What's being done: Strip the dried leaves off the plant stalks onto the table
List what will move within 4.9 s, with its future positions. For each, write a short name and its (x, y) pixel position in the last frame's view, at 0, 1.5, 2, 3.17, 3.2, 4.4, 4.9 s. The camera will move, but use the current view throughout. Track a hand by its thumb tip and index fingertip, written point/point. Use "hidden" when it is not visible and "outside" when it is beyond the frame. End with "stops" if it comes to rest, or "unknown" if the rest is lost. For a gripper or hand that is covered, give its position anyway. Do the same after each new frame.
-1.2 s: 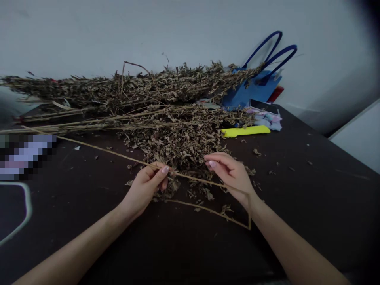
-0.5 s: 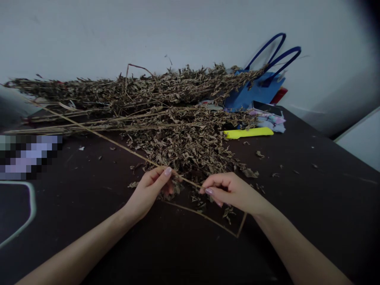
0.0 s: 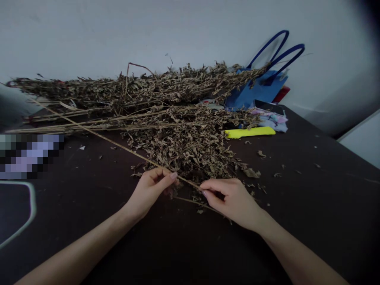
bent dried plant stalk: (171, 173) (170, 156) (175, 155) (178, 153) (178, 153) (181, 159) (182, 160)
left hand: (177, 175)/(176, 183) (176, 181)/(178, 179) (176, 189)/(181, 190) (186, 200)/(187, 201) (187, 201)/(187, 203) (185, 197)/(189, 203) (170, 177)/(174, 176)
right hand: (207, 192)/(200, 194) (211, 180)/(206, 186) (226, 164)/(218, 161) (202, 191)/(194, 181) (201, 192)/(193, 182) (202, 193)/(197, 194) (201, 192)/(198, 194)

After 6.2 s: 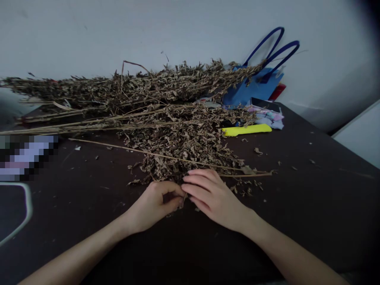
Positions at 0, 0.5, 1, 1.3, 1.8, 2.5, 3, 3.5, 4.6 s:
bent dried plant stalk: (178, 160) (179, 172) (179, 173) (178, 173) (178, 174) (178, 175) (177, 177) (179, 179) (186, 183)
left hand: (179, 199)/(185, 202) (176, 197)/(185, 204) (173, 184)/(181, 182) (181, 196)/(188, 194) (182, 197)/(188, 195) (178, 196)/(189, 201) (182, 205)/(186, 212) (184, 211)/(184, 219) (177, 209)/(187, 203)
right hand: (194, 195)/(183, 188) (190, 199)/(187, 202) (194, 190)/(193, 193) (196, 188)/(194, 191) (196, 189)/(190, 192) (195, 193)/(190, 198) (196, 200)/(193, 207) (195, 206)/(196, 215) (208, 183)/(200, 183)

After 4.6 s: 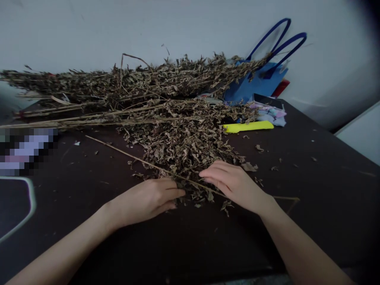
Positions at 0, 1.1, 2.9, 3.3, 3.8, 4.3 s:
bent dried plant stalk: (186, 179) (177, 153) (254, 111) hidden hidden hidden
left hand: (177, 204)/(187, 198) (179, 194)/(182, 193) (175, 198)/(174, 200) (172, 200)/(165, 205) (169, 202)/(161, 204) (170, 185)/(170, 195)
right hand: (208, 179)/(200, 179) (216, 170)/(207, 169) (259, 142)/(255, 138) unknown

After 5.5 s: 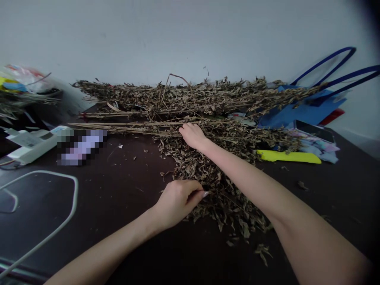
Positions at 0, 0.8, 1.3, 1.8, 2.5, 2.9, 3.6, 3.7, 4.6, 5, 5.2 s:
long straight dried plant stalk: hidden (183, 121) (207, 124) (225, 159) (230, 168) (235, 175) (239, 190) (238, 190) (235, 192) (238, 205) (238, 204)
left hand: (205, 193)/(204, 198) (160, 141)/(162, 131) (161, 138)/(161, 132) (160, 143)/(160, 133) (178, 147)/(191, 150) (193, 162)/(198, 159) (207, 185)/(209, 182) (207, 186)/(208, 183) (211, 192)/(209, 181) (217, 194)/(215, 195) (216, 196)/(214, 193)
right hand: (185, 135)/(181, 134) (192, 123)/(191, 125) (222, 125)/(218, 129) (285, 177)/(277, 174) (287, 186)/(281, 185) (271, 187)/(266, 173) (253, 196)/(246, 189) (253, 197)/(246, 189) (251, 203)/(245, 194) (243, 211)/(236, 201) (243, 210)/(235, 201)

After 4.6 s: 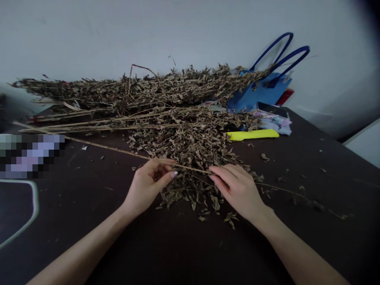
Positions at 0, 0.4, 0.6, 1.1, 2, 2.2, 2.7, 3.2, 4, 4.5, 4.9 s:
long straight dried plant stalk: (199, 170) (203, 181) (203, 180) (202, 176) (196, 182) (193, 182) (184, 167) (186, 173) (186, 169) (186, 172) (186, 175)
left hand: (176, 174)/(175, 164) (181, 174)/(182, 177) (180, 176)/(182, 176) (174, 178)/(184, 182) (185, 180)/(194, 183) (180, 175)/(193, 183) (168, 165)/(182, 168) (175, 170)/(188, 172) (171, 167)/(185, 169) (175, 170)/(188, 172) (176, 173)/(188, 174)
right hand: (215, 177)/(210, 170) (207, 185)/(201, 178) (207, 184)/(201, 178) (212, 181)/(206, 174) (208, 189)/(201, 181) (207, 190)/(200, 180) (203, 191)/(202, 194) (215, 175)/(211, 170) (205, 186)/(204, 184) (210, 188)/(207, 165) (217, 173)/(214, 174)

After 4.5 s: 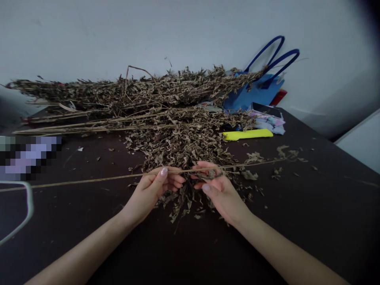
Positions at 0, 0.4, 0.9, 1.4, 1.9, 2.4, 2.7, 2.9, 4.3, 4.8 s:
long straight dried plant stalk: (180, 172) (180, 174) (180, 174) (181, 174) (181, 178) (181, 177) (180, 177) (181, 179) (174, 167) (171, 165)
left hand: (170, 169)/(182, 171) (171, 173)/(183, 173) (169, 172)/(182, 173) (169, 172)/(182, 173) (175, 179)/(187, 176) (173, 178)/(185, 176) (173, 177)/(184, 175) (174, 177)/(186, 176) (164, 168)/(176, 168) (160, 165)/(172, 166)
right hand: (203, 187)/(201, 165) (210, 172)/(208, 173) (205, 178)/(203, 175) (200, 184)/(197, 184) (202, 182)/(196, 182) (203, 185)/(193, 182) (205, 185)/(194, 180) (206, 186)/(196, 191) (197, 189)/(192, 190) (213, 168)/(210, 169)

